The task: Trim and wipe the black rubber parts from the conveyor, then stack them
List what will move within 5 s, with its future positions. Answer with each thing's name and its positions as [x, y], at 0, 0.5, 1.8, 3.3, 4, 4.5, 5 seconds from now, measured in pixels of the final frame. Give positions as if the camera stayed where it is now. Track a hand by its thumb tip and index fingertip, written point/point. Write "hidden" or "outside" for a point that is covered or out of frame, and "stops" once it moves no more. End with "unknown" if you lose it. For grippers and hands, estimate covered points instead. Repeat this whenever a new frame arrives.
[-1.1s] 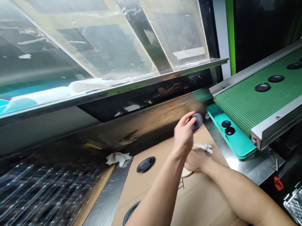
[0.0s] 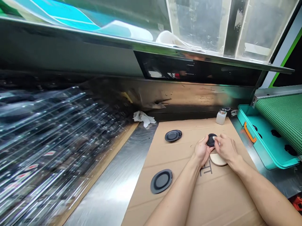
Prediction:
black rubber oval part: [211, 140] [209, 143] [208, 140] [212, 146] [212, 148] stops
left hand: [208, 134]/[212, 134] [208, 135]/[214, 135] [204, 133]/[208, 129] [210, 133]/[218, 146] [211, 133]/[218, 147] [213, 134]/[218, 150] [213, 135]/[219, 152]
right hand: [214, 141]/[212, 142] [212, 137]/[209, 138] [216, 137]/[214, 136] [216, 140]/[214, 143] [219, 143]/[218, 147] stops

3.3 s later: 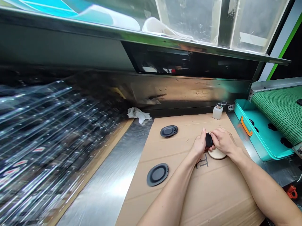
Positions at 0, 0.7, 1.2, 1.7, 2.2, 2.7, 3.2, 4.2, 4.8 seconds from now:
black rubber oval part: [209, 141] [209, 143] [210, 143] [210, 144] [203, 138] [204, 137] [204, 134] [207, 138] [207, 139]
small white cloth: hidden hidden hidden hidden hidden [206, 135] [209, 141] [217, 137] [208, 132]
left hand: [206, 128]/[215, 140] [207, 127]/[215, 142] [209, 128]/[215, 145] [209, 129]/[215, 146] [198, 129]/[211, 136] [196, 130]/[209, 131] [201, 130]/[208, 133] [203, 129]/[211, 133] [203, 129]/[210, 137]
right hand: [212, 134]/[211, 137] [215, 137]/[215, 141] [214, 138]/[214, 140] [213, 137]/[214, 141] [216, 128]/[214, 127] [208, 137]/[203, 136] [204, 139]/[199, 139] [215, 135]/[212, 136] [209, 136]/[206, 137]

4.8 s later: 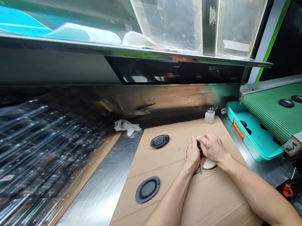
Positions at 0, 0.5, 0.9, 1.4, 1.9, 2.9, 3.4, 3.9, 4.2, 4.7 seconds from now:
black rubber oval part: [199, 146] [200, 145] [200, 145] [198, 145] [195, 142] [197, 140] [195, 142] [190, 163] [191, 176] [194, 179]
cream half-round sponge: [209, 164] [209, 164] [209, 164] [209, 164] [205, 156] [199, 144] [212, 136] [208, 144] [207, 145] [206, 147]
small white cloth: [200, 138] [210, 136] [217, 134] [209, 143] [203, 160] hidden hidden [230, 144] stops
right hand: [200, 142]/[198, 143] [205, 140]/[203, 141] [214, 132]/[211, 132] [204, 143]/[201, 144] [197, 157]/[193, 160] [200, 146]/[201, 140] [210, 137]/[214, 137] [204, 146]/[209, 144] [203, 146]/[209, 144] [202, 149]/[207, 145]

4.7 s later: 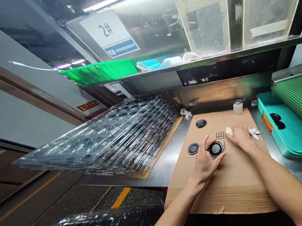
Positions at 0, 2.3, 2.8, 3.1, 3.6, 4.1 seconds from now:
right hand: [227, 133]/[232, 132] outside outside outside outside outside

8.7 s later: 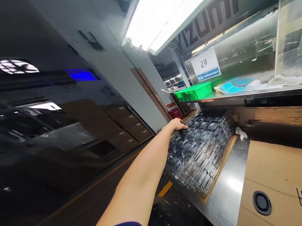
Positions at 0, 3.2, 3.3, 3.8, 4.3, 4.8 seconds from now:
left hand: [188, 128]/[183, 123] [243, 142]/[234, 130] [289, 167]/[272, 151] unknown

